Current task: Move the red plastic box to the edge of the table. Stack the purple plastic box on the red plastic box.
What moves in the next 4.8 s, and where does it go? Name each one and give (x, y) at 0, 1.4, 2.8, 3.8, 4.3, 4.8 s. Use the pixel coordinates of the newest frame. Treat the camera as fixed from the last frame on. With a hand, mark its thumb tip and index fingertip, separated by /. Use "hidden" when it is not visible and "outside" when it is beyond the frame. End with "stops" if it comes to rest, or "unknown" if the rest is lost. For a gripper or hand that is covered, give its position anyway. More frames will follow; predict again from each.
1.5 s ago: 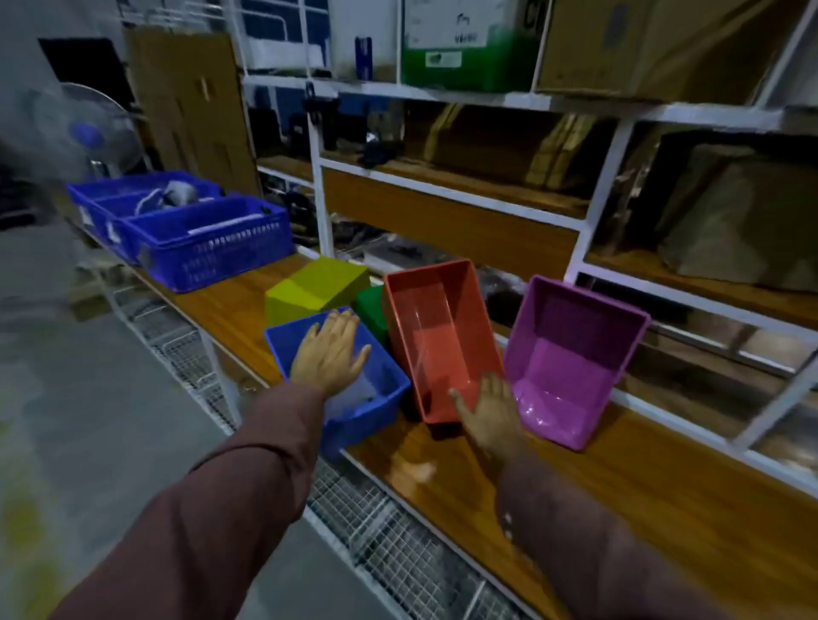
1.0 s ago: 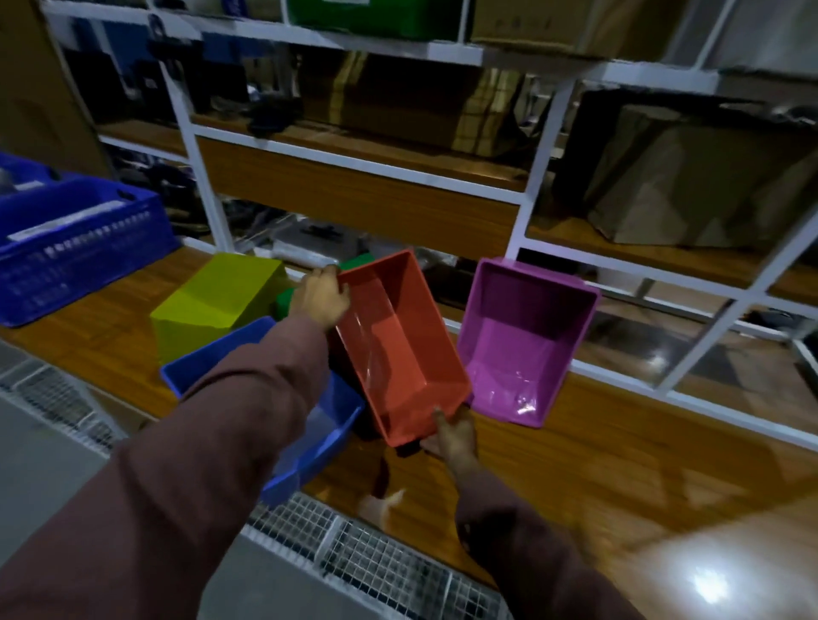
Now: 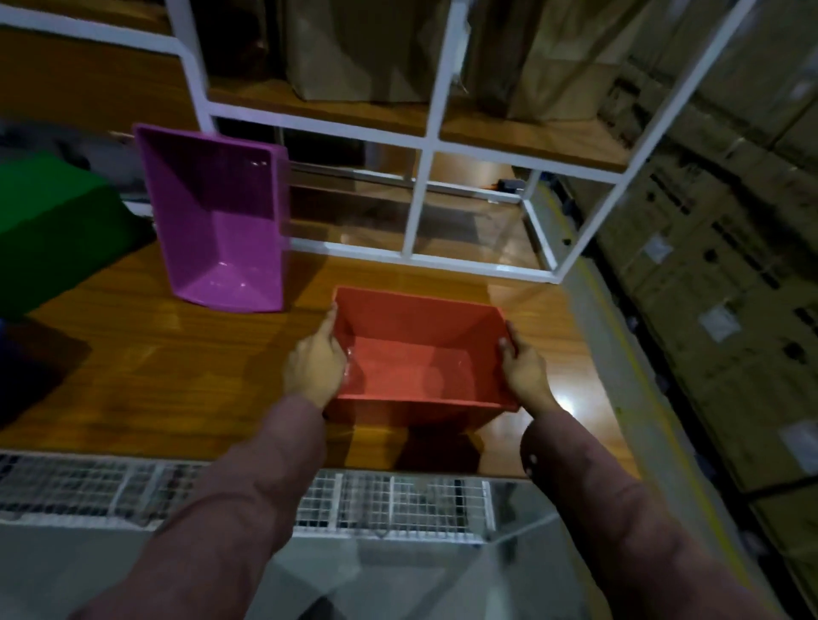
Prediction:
red plastic box: (422, 360) (566, 410) (550, 438) stops
purple plastic box: (217, 220) (217, 220) (243, 225) (604, 317) (586, 373) (568, 381)
left hand: (338, 335)/(336, 317) (485, 369)/(461, 351) (216, 117)/(229, 106) (536, 271)/(528, 258) (523, 338)/(513, 333) (495, 367)/(487, 345)
right hand: (503, 338)/(508, 320) (641, 359)/(661, 339) (301, 277)/(344, 290) (765, 314)/(746, 303) (729, 377)/(716, 367) (694, 389)/(687, 371)

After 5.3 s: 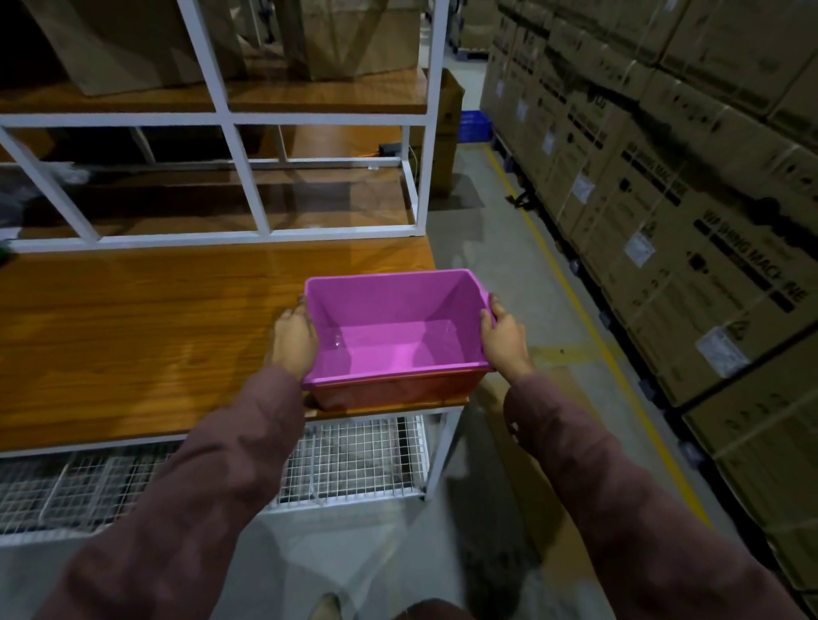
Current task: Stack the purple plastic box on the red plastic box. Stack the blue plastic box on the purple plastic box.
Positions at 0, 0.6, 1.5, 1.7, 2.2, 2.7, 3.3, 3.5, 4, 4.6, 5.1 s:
blue plastic box: outside outside outside outside outside (46, 374) (263, 254) (338, 258) (435, 295) (401, 326) (387, 318)
left hand: (301, 320)/(300, 301) (243, 314)/(208, 293) outside outside outside outside outside (106, 222)/(101, 184) (297, 241)/(288, 211) (310, 299)/(304, 280) (310, 298)/(300, 284)
right hand: (486, 312)/(492, 299) (418, 299)/(450, 271) outside outside outside outside/(0, 340) (232, 233)/(251, 202) (350, 230)/(366, 201) (491, 256)/(499, 237) (485, 289)/(483, 282) (476, 279)/(472, 274)

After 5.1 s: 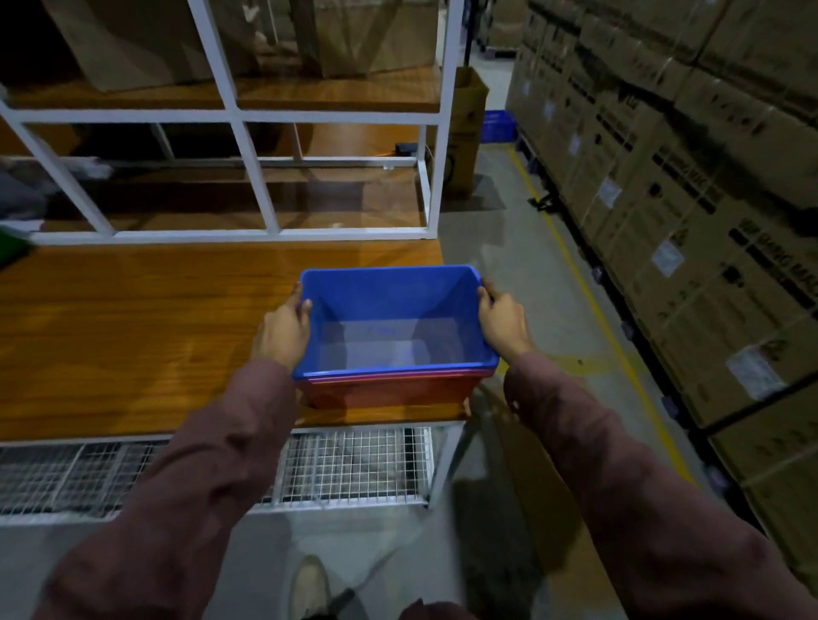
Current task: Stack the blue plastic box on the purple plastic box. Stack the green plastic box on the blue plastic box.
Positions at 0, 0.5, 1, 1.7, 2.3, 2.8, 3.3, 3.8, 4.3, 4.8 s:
blue plastic box: (394, 322) (400, 335) (424, 329) stops
green plastic box: (12, 249) (12, 249) (12, 249) (12, 249) outside outside (24, 318) (118, 359) (346, 257) (417, 320)
left hand: (307, 302)/(298, 286) (304, 311)/(287, 293) (55, 325)/(33, 290) outside outside outside outside outside (178, 250)/(126, 214) (301, 303)/(299, 283)
right hand: (482, 288)/(478, 282) (486, 301)/(495, 296) (188, 260)/(221, 251) outside outside outside outside outside (438, 239)/(451, 180) (519, 340)/(522, 310)

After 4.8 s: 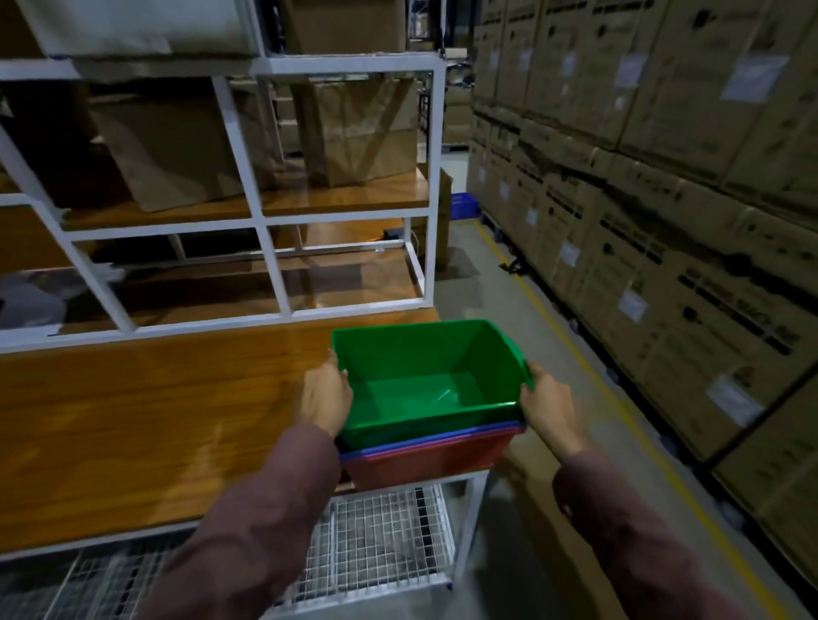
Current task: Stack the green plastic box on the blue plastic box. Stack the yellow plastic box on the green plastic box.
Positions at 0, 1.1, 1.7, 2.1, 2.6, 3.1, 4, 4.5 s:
green plastic box: (428, 381) (392, 391) stops
yellow plastic box: outside outside outside outside outside outside outside (13, 383)
left hand: (341, 371)/(335, 355) (311, 405)/(290, 386) outside outside outside outside unknown
right hand: (530, 383)/(528, 358) (490, 384)/(512, 357) outside outside outside outside unknown

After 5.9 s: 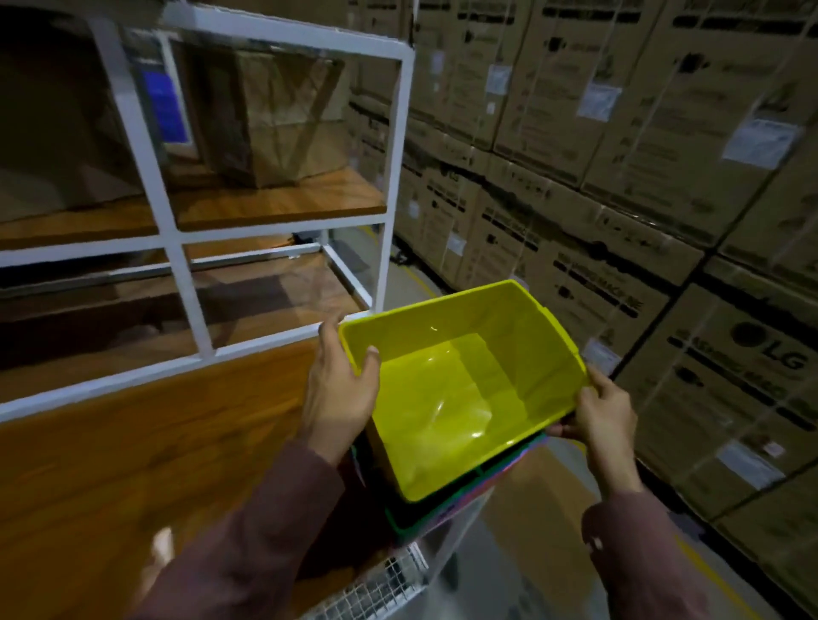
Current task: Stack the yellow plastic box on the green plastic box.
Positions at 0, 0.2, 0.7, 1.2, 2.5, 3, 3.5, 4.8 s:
red plastic box: (434, 496) (434, 496) (434, 496) (434, 496) (414, 462) (422, 470) (426, 479) (429, 481)
purple plastic box: (436, 471) (436, 471) (436, 471) (436, 471) (419, 445) (428, 452) (433, 460) (435, 462)
blue plastic box: (436, 465) (436, 465) (436, 465) (436, 465) (419, 440) (429, 446) (434, 453) (436, 456)
green plastic box: (441, 509) (441, 509) (441, 509) (441, 509) (461, 443) (477, 458) (483, 468) (488, 474)
yellow plastic box: (460, 387) (456, 392) (454, 407) (441, 407) (408, 387) (417, 397) (420, 404) (424, 407)
left hand: (372, 346)/(349, 314) (376, 373)/(338, 344) (361, 396)/(324, 361) (354, 405)/(335, 375) (339, 392)/(324, 371) (348, 412)/(333, 385) (347, 422)/(334, 398) (351, 424)/(339, 399)
right hand: (589, 396)/(587, 366) (578, 387)/(575, 360) (558, 378)/(558, 378) (540, 363)/(534, 351) (496, 351)/(488, 336) (508, 360)/(497, 344) (515, 368)/(504, 352) (519, 372)/(507, 355)

